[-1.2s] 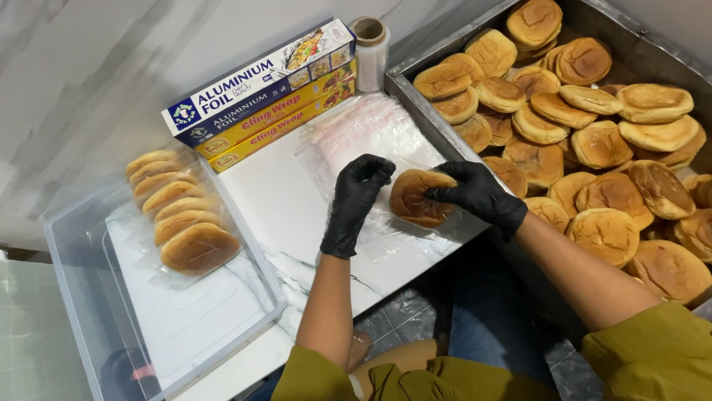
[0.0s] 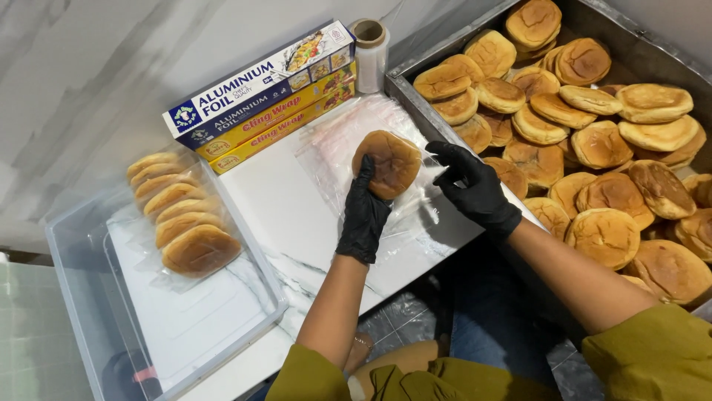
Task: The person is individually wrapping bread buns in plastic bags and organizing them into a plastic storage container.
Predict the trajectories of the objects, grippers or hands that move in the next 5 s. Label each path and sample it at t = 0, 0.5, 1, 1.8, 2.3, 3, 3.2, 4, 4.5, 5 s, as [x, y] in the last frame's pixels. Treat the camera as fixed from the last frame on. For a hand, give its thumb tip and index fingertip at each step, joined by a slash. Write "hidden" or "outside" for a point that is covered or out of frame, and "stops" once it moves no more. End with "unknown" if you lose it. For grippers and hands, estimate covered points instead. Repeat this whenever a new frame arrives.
bread bun in clear plastic bag: [387, 164] [395, 166] [388, 160] [388, 161] [385, 160] [415, 175] [417, 176] [442, 149] [422, 172] [418, 177]
left hand: [370, 156]/[376, 149] [378, 156]/[381, 151] [371, 157]/[371, 147] [373, 156]/[369, 145] [372, 156]/[365, 145] [405, 164]/[397, 145] [384, 156]/[386, 139] [423, 194]/[421, 193] [411, 162]/[403, 144] [411, 173]/[411, 155]
right hand: [436, 180]/[439, 143] [441, 173]/[438, 153] [443, 166]/[434, 150] [418, 180]/[416, 174] [437, 176]/[443, 184] [419, 180]/[431, 163] [419, 180]/[429, 167] [446, 152]/[456, 140] [427, 174]/[437, 156] [417, 181]/[426, 156]

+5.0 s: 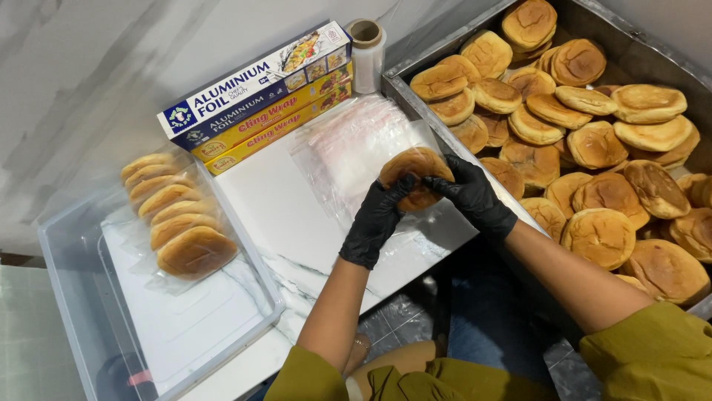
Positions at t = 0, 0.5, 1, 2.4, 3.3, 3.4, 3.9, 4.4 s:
bread bun in clear plastic bag: [416, 178] [410, 176] [410, 176] [413, 162] [406, 164] [406, 163] [412, 165] [431, 148]
left hand: [409, 174]/[409, 156] [404, 171]/[405, 154] [403, 171]/[403, 153] [409, 163]/[400, 147] [405, 156]/[393, 147] [405, 155]/[393, 148] [380, 151]/[398, 149] [393, 161]/[371, 138]
right hand: [415, 182]/[424, 157] [425, 174]/[437, 148] [416, 183]/[429, 152] [407, 199]/[414, 171] [422, 193]/[420, 183] [412, 207]/[405, 200] [414, 193]/[404, 172] [443, 158]/[455, 136]

